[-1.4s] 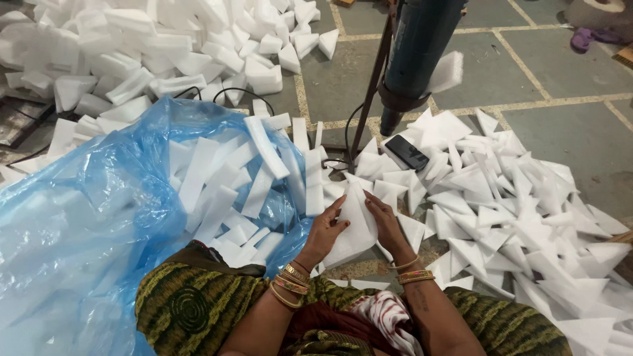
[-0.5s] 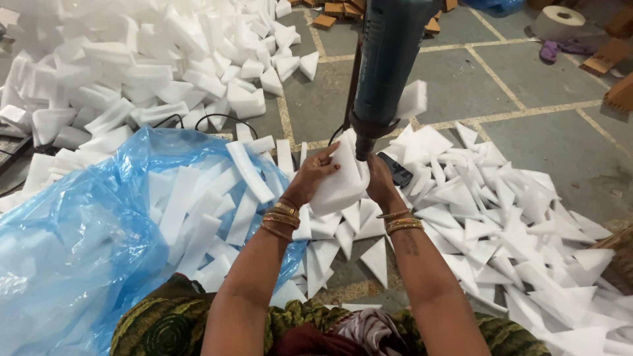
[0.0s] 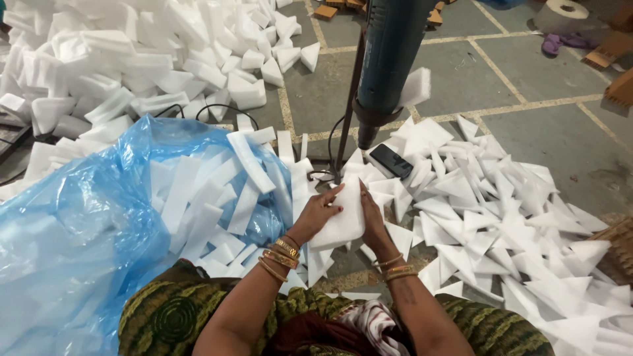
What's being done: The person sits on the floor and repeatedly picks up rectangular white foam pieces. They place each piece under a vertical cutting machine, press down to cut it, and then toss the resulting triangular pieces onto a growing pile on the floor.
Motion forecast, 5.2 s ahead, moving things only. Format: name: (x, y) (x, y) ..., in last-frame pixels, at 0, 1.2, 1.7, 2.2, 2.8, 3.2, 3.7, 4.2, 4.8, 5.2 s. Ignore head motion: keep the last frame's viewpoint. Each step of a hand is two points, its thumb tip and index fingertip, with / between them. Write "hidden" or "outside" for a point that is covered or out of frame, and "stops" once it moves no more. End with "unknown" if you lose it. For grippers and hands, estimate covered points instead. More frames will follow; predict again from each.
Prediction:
white foam corner protector: (341, 216) (329, 240) (327, 234) (320, 211) (325, 221) (335, 224) (338, 226) (342, 184) (337, 220) (331, 233)
left hand: (341, 210)/(343, 186) (325, 235)/(326, 202) (323, 234)/(323, 195) (289, 205)/(292, 184) (311, 226)/(301, 187) (325, 230)/(322, 197) (332, 234)/(333, 199) (338, 185)/(339, 150) (336, 223)/(338, 187) (328, 239)/(330, 201)
right hand: (364, 194)/(357, 181) (341, 216)/(335, 202) (338, 214)/(332, 195) (324, 236)/(329, 204) (357, 203)/(345, 194) (353, 209)/(344, 196) (359, 213)/(347, 199) (377, 162)/(355, 153) (356, 198)/(348, 180) (346, 213)/(339, 194)

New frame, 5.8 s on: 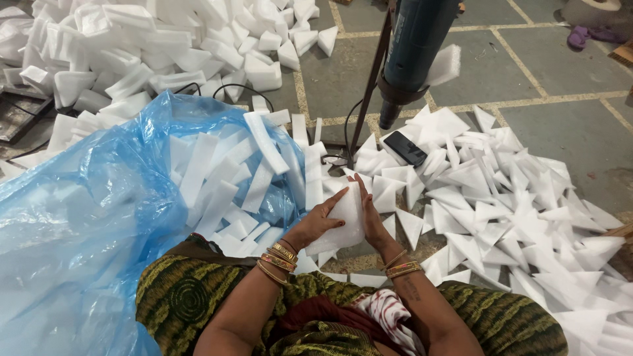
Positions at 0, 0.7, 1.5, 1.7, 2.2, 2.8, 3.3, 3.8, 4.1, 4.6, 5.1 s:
white foam corner protector: (341, 222) (333, 221) (328, 213) (317, 233) hidden hidden (310, 75) stops
long white foam strip: hidden hidden hidden hidden hidden hidden (267, 243) (272, 232) (295, 197) (318, 208) (325, 220)
white foam triangle: hidden hidden (384, 235) (384, 235) (384, 235) (384, 235) (384, 235) (386, 230) (374, 238) (369, 244) (351, 203)
left hand: (344, 224)/(347, 188) (337, 220)/(342, 185) (303, 205)/(295, 205) (297, 196)/(294, 193) (267, 156)/(267, 148) (273, 240)/(269, 235) (269, 251)/(271, 231) (274, 234)/(268, 231) (298, 190)/(291, 187) (312, 180)/(310, 174) (324, 194)/(314, 171)
right hand: (370, 194)/(356, 174) (351, 196)/(348, 180) (372, 217)/(368, 194) (372, 229)/(372, 216) (370, 239)/(374, 230) (374, 239)/(389, 220) (369, 247)/(374, 227) (373, 247)/(376, 221) (368, 252)/(367, 229) (353, 252)/(361, 232) (354, 200)/(356, 183)

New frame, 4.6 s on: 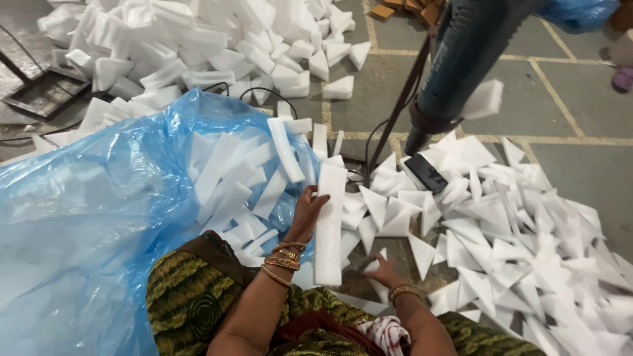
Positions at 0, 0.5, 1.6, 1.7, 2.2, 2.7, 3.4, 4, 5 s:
long white foam strip: (329, 225) (335, 239) (343, 246) (344, 245) (374, 215) (372, 230) (338, 240) (308, 213) (317, 223)
white foam triangle: (376, 267) (364, 225) (372, 232) (372, 231) (395, 196) (398, 211) (368, 222) (331, 229) (333, 241)
white foam triangle: (367, 233) hidden hidden hidden hidden hidden hidden (368, 230) (384, 223)
left hand: (328, 197)/(326, 189) (338, 213)/(331, 187) (348, 208)/(357, 196) (349, 207)/(358, 196) (376, 174)/(390, 186) (378, 183)/(387, 179) (349, 202)/(350, 186) (307, 197)/(310, 188) (319, 204)/(319, 197)
right hand: (358, 273)/(369, 254) (368, 224)/(372, 205) (374, 230)/(375, 212) (375, 230)/(376, 212) (406, 196)/(403, 184) (408, 205)/(407, 189) (373, 219)/(375, 199) (365, 231)/(367, 220) (374, 235)/(375, 232)

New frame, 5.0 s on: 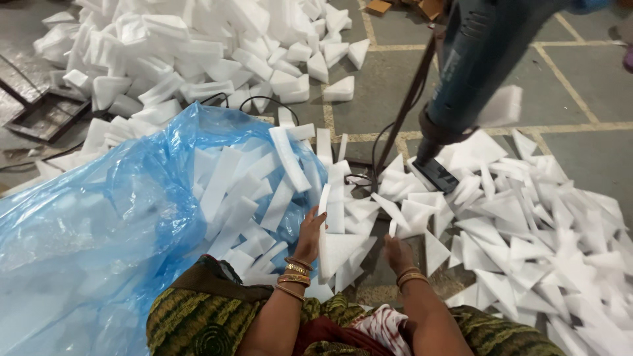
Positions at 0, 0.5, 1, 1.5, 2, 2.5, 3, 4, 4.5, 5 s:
long white foam strip: (323, 233) (329, 236) (340, 236) (345, 237) (353, 246) (358, 247) (357, 244) (387, 202) (349, 259) (344, 261)
white foam triangle: (341, 250) (345, 253) (353, 263) (359, 257) (368, 271) (376, 273) (376, 270) (403, 226) (369, 281) (365, 280)
white foam triangle: (393, 227) (384, 212) (358, 218) (374, 225) (376, 227) (394, 236) (392, 229) (419, 188) (377, 234) (370, 237)
left hand: (324, 214)/(324, 206) (331, 215)/(326, 206) (345, 214)/(344, 198) (350, 215)/(351, 198) (358, 224)/(362, 209) (363, 226)/(366, 211) (360, 222)/(365, 208) (392, 167)/(400, 168) (354, 236)/(357, 215) (354, 242)/(350, 219)
right hand: (383, 240)/(384, 237) (393, 220)/(399, 211) (361, 239)/(367, 229) (379, 228)/(386, 207) (387, 234)/(389, 221) (401, 237)/(402, 225) (405, 234)/(404, 230) (431, 183)/(428, 169) (386, 236)/(383, 216) (377, 238)/(375, 220)

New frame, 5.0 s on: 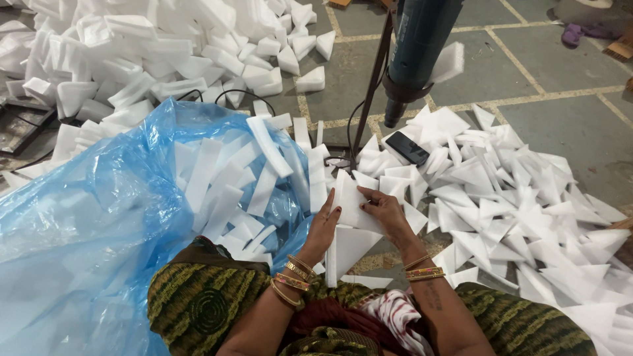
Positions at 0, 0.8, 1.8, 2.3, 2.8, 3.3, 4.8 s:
long white foam strip: (332, 229) (335, 226) (363, 244) (364, 244) (370, 189) (367, 218) (350, 242)
white foam triangle: (353, 244) (334, 238) (373, 212) (374, 215) (383, 159) (374, 188) (342, 218)
white foam triangle: (354, 206) (364, 192) (355, 221) (356, 226) (361, 170) (360, 194) hidden
left hand: (339, 210)/(334, 191) (340, 208)/(357, 206) (353, 217)/(352, 191) (355, 222)/(354, 195) (361, 161)/(364, 137) (361, 191)/(360, 164) (341, 221)/(334, 180)
right hand: (360, 206)/(357, 190) (396, 189)/(390, 181) (374, 189)/(366, 187) (374, 190)/(366, 187) (386, 143)/(381, 133) (377, 161)/(368, 151) (366, 195)/(358, 183)

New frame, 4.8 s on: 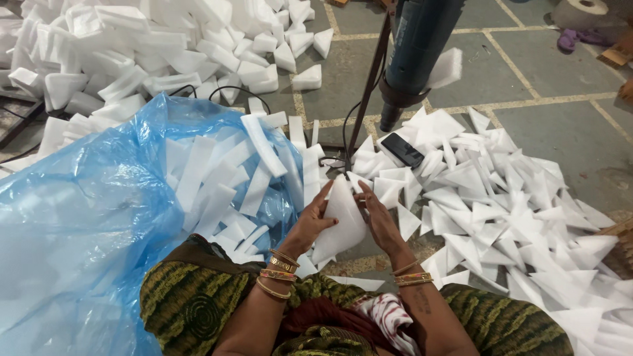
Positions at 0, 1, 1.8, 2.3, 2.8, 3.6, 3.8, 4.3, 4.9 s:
long white foam strip: (346, 243) (356, 230) (359, 224) (372, 172) (356, 233) (349, 242) (349, 242) (349, 244) (346, 223)
white foam triangle: (339, 220) (344, 214) (349, 205) (364, 155) (349, 211) (341, 222) (341, 221) (341, 223) (345, 204)
left hand: (338, 222)/(333, 180) (344, 217)/(338, 185) (351, 208)/(347, 175) (365, 155)/(366, 123) (349, 218)/(348, 181) (351, 225)/(346, 186) (350, 223)/(345, 185) (341, 211)/(343, 185) (323, 197)/(321, 190)
right hand: (365, 196)/(356, 184) (374, 196)/(366, 184) (383, 186)/(367, 177) (420, 132)/(384, 124) (377, 204)/(364, 179) (364, 215)/(358, 188) (365, 214)/(358, 188) (364, 197)/(362, 181) (374, 197)/(379, 181)

